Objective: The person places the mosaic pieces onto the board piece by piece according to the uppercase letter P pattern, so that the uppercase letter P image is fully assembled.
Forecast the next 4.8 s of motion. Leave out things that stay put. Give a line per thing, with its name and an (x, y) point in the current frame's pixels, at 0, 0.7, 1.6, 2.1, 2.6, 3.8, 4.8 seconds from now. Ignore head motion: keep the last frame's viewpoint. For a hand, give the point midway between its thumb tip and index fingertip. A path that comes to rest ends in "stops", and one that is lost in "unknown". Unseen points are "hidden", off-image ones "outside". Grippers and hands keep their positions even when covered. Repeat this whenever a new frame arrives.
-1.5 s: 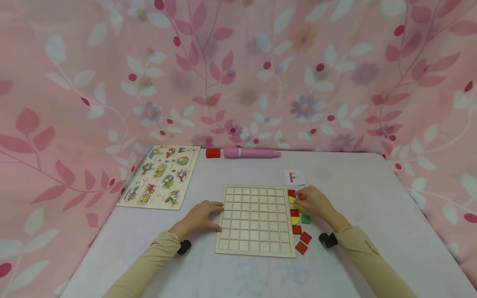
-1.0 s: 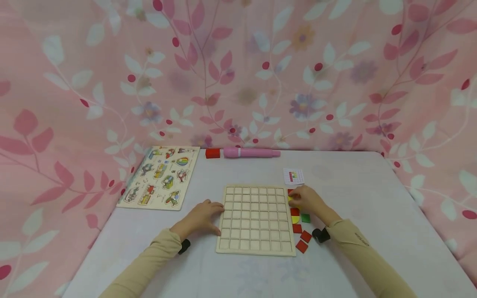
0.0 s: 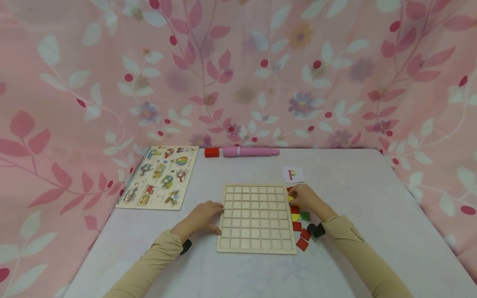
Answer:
yellow square tile: (291, 199) (293, 197) (285, 194) (279, 191) (273, 191) (263, 195) (262, 196)
right hand: (288, 200) (290, 200) (282, 196) (275, 194) (268, 194) (260, 196) (258, 198)

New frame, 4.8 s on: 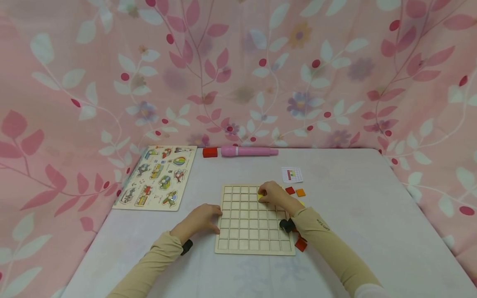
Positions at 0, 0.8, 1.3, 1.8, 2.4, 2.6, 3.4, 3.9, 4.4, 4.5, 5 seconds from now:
right hand: (257, 199) (257, 199) (263, 193) (277, 189) (292, 187) (295, 188) (297, 193) (297, 194) stops

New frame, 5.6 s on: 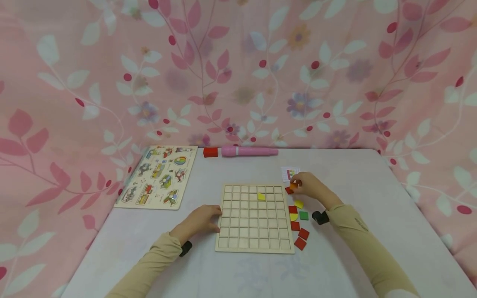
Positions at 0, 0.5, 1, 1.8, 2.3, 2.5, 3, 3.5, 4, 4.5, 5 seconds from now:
orange square tile: (294, 185) (279, 182) (266, 184) (253, 196) stops
right hand: (291, 188) (277, 185) (263, 187) (250, 197) (250, 198) (250, 197) (250, 198) (268, 182) (285, 183) (288, 189) (288, 191)

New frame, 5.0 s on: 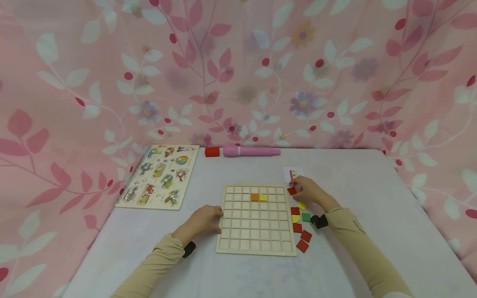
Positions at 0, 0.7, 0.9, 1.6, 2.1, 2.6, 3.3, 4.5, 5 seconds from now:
red square tile: (292, 191) (292, 192) (291, 191) (278, 186) (268, 185) (258, 186) (248, 191) (246, 196) (246, 197)
right hand: (290, 192) (291, 194) (289, 194) (275, 189) (266, 186) (254, 188) (245, 194) (244, 199) (248, 195)

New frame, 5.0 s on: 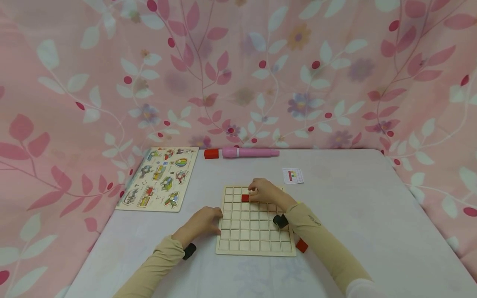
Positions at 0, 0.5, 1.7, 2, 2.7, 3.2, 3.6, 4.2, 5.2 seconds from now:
red square tile: (293, 211) (293, 211) (293, 211) (293, 211) (293, 210) (294, 209) (293, 207) (286, 203) (268, 199)
right hand: (247, 196) (258, 195) (290, 211) (290, 211) (291, 212) (292, 212) (290, 211) (283, 205) (265, 202)

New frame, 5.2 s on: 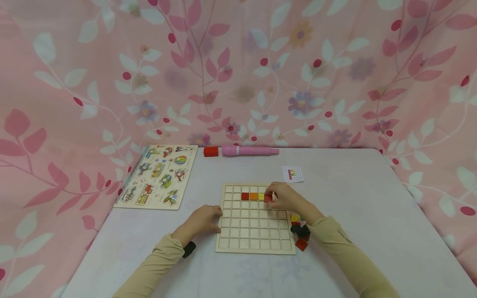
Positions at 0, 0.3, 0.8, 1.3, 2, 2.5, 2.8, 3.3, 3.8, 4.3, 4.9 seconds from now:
red square tile: (268, 198) (259, 197) (246, 199) (244, 204) stops
right hand: (265, 201) (255, 200) (242, 202) (241, 205) (241, 206) (241, 206) (241, 205) (250, 199) (269, 199) (284, 212) (292, 228)

